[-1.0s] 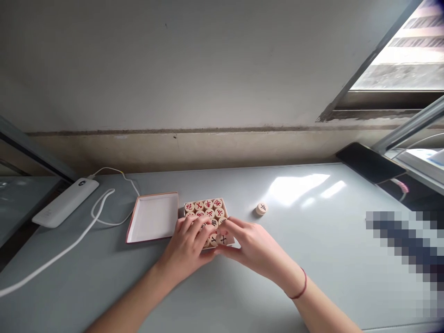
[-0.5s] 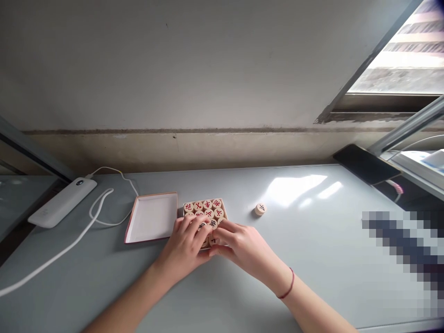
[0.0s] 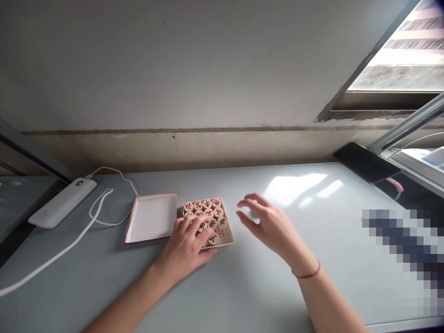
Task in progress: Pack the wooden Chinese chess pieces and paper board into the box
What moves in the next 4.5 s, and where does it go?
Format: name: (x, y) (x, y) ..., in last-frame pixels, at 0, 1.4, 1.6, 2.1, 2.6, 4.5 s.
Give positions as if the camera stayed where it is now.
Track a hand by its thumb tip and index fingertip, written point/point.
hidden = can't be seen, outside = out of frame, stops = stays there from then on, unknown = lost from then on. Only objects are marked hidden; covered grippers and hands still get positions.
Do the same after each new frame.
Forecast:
Chinese chess box lid: (152, 218) (152, 218) (152, 218) (152, 218) (152, 218) (205, 217)
round wooden chess piece: hidden (240, 211) (236, 219) (226, 235) (225, 231) hidden
left hand: (211, 245)/(212, 236) (223, 239)/(226, 242) (223, 242)/(225, 242) (214, 245)/(211, 242) (216, 237)/(210, 227) (182, 215)/(183, 207)
right hand: (241, 214)/(237, 210) (238, 217)/(232, 211) (239, 226)/(228, 219) (230, 240)/(227, 245) (230, 233)/(227, 233) (226, 219)/(220, 209)

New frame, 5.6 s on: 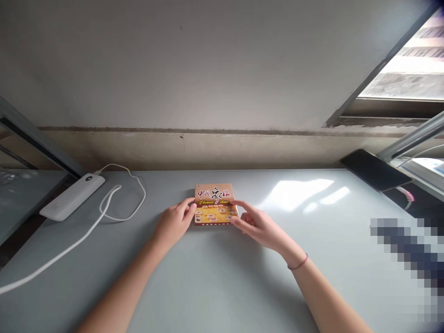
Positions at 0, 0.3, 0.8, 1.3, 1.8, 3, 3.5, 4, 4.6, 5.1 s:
left hand: (193, 206)/(195, 202) (190, 190)/(192, 194) (190, 189)/(194, 188) (190, 189)/(194, 188) (190, 190)/(194, 188) (190, 187)/(194, 190) (191, 187)/(194, 189) (191, 187)/(193, 190) (191, 186)/(193, 191) (195, 186)/(198, 187)
right hand: (234, 218)/(230, 206) (239, 189)/(239, 192) (238, 187)/(240, 194) (238, 187)/(240, 194) (238, 187)/(240, 194) (238, 188)/(240, 194) (236, 187)/(241, 195) (236, 187)/(240, 195) (236, 187)/(240, 195) (235, 185)/(231, 187)

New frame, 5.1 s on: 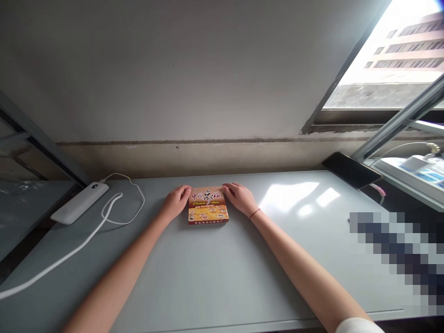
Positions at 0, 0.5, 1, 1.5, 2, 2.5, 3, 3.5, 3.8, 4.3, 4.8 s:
Chinese chess box lid: (207, 204) (205, 201) (185, 189) (168, 200) (164, 211) (158, 212) stops
box tray of chess pieces: hidden (208, 207) (208, 207) (208, 207) (203, 206) (202, 207) (201, 209) stops
round wooden chess piece: hidden hidden hidden hidden hidden hidden hidden hidden hidden (205, 199) (227, 190)
left hand: (189, 189)/(192, 190) (188, 201)/(191, 193) (186, 202)/(183, 186) (169, 198)/(174, 191) (177, 205)/(184, 205) (189, 196)/(188, 197) (188, 197)/(190, 196) (189, 197)/(185, 198) (188, 197)/(186, 197) (206, 200)/(203, 199) (185, 198)/(185, 198)
right hand: (224, 187)/(222, 190) (220, 185)/(216, 177) (218, 187)/(214, 180) (224, 192)/(220, 189) (220, 195)/(216, 190) (217, 195)/(212, 189) (218, 192)/(215, 186) (218, 197)/(212, 194) (217, 198)/(212, 195) (204, 206)/(200, 199) (225, 190)/(227, 192)

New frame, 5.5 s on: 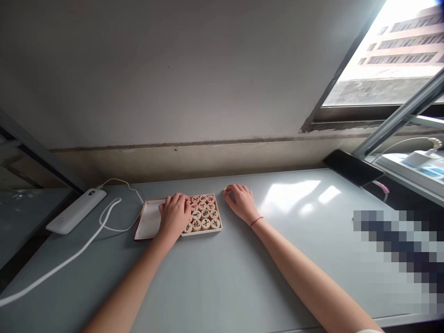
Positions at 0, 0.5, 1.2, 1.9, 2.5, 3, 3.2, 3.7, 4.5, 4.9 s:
round wooden chess piece: hidden hidden hidden hidden hidden (202, 197) (209, 195) (233, 187) stops
left hand: (187, 202)/(189, 203) (203, 204)/(204, 200) (183, 199)/(186, 195) (185, 197)/(186, 202) (195, 198)/(193, 202) (203, 201)/(201, 201) (202, 198)/(200, 198) (199, 199)/(199, 191) (218, 191)/(220, 181) (224, 188)/(225, 185)
right hand: (227, 193)/(227, 193) (205, 213)/(199, 202) (228, 192)/(227, 190) (226, 190)/(226, 185) (217, 199)/(215, 200) (206, 208)/(202, 196) (215, 200)/(212, 193) (229, 189)/(228, 188) (236, 191)/(233, 187) (233, 189)/(231, 186)

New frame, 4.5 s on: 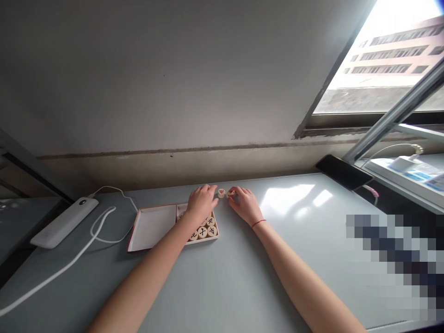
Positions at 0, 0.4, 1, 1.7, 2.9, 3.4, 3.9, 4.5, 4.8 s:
round wooden chess piece: hidden hidden hidden (208, 201) (237, 192) stops
left hand: (215, 198)/(217, 188) (220, 195)/(222, 192) (193, 202)/(189, 216) (204, 204)/(202, 205) (210, 210)/(214, 201) (223, 198)/(224, 184) (223, 195)/(226, 187) (200, 204)/(198, 214) (206, 205)/(206, 208)
right hand: (233, 198)/(230, 194) (230, 196)/(228, 193) (217, 204)/(215, 205) (210, 210)/(210, 200) (217, 202)/(218, 200) (237, 196)/(236, 193) (236, 195)/(235, 191) (218, 205)/(211, 203) (216, 208)/(209, 207)

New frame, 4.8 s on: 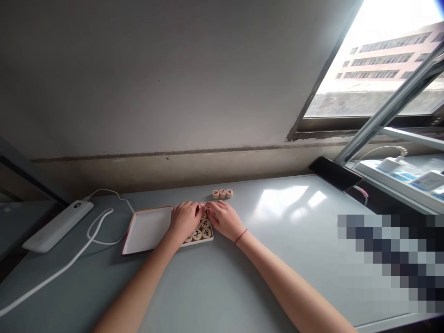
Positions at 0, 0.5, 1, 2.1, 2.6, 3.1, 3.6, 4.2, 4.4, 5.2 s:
round wooden chess piece: (204, 208) (209, 203) (241, 192) (239, 194) (236, 193) stops
round wooden chess piece: hidden hidden hidden hidden hidden (178, 220) (178, 221) (186, 215) (193, 211) (217, 204)
left hand: (202, 207)/(201, 210) (208, 204)/(205, 205) (202, 204)/(203, 200) (201, 205)/(202, 199) (199, 205)/(201, 200) (174, 214)/(177, 214) (176, 220)/(177, 221) (190, 216)/(189, 214) (189, 214)/(188, 210) (173, 221)/(176, 223)
right hand: (211, 210)/(204, 209) (210, 209)/(205, 201) (239, 193)/(238, 190) (240, 195)/(238, 193) (237, 196)/(236, 193) (229, 196)/(224, 193) (204, 211)/(204, 219) (193, 224)/(184, 220) (202, 216)/(195, 214) (221, 209)/(217, 204)

